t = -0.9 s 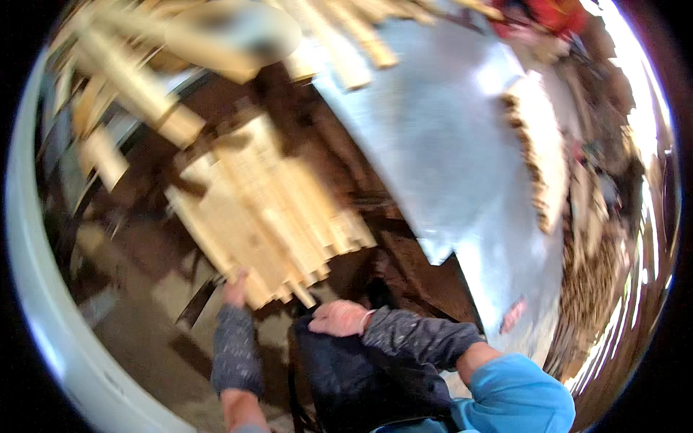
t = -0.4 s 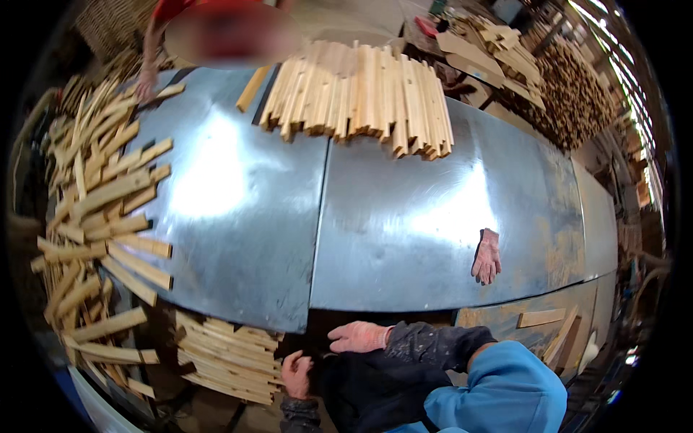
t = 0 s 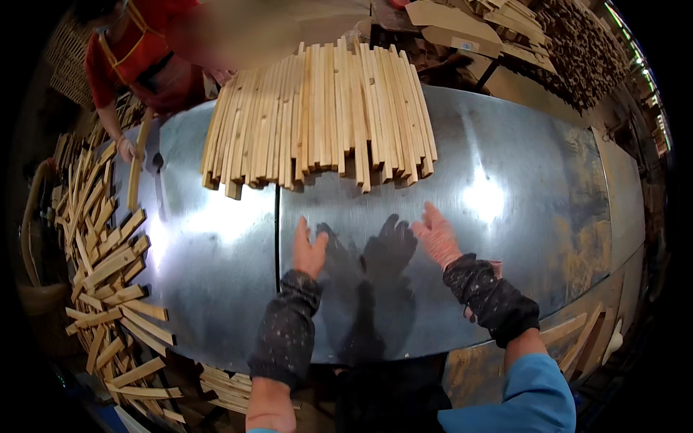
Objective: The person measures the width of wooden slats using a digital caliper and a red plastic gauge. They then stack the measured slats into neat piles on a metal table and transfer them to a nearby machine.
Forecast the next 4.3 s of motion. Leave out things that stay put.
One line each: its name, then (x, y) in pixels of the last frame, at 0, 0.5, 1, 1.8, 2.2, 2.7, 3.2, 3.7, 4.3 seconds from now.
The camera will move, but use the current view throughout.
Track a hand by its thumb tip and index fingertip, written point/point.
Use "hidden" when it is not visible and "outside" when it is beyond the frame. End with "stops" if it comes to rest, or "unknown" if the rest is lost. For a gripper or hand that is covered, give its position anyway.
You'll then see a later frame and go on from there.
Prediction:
bundle of wooden slats: (363, 114) (365, 113) (362, 114) (378, 245) (375, 251) (381, 249) (387, 260) (364, 312) outside
left hand: (324, 236)/(303, 221) (303, 184)/(291, 177) (313, 189)/(303, 170) (315, 338)/(310, 319) (314, 344)/(311, 324) (323, 263)/(301, 246) (340, 288)/(325, 266) (328, 366)/(297, 334) outside
right hand: (413, 228)/(425, 209) (422, 152)/(438, 144) (419, 137)/(439, 131) (440, 287)/(444, 273) (443, 284)/(449, 273) (443, 251)/(455, 237) (443, 262)/(447, 246) (441, 312)/(439, 285) outside

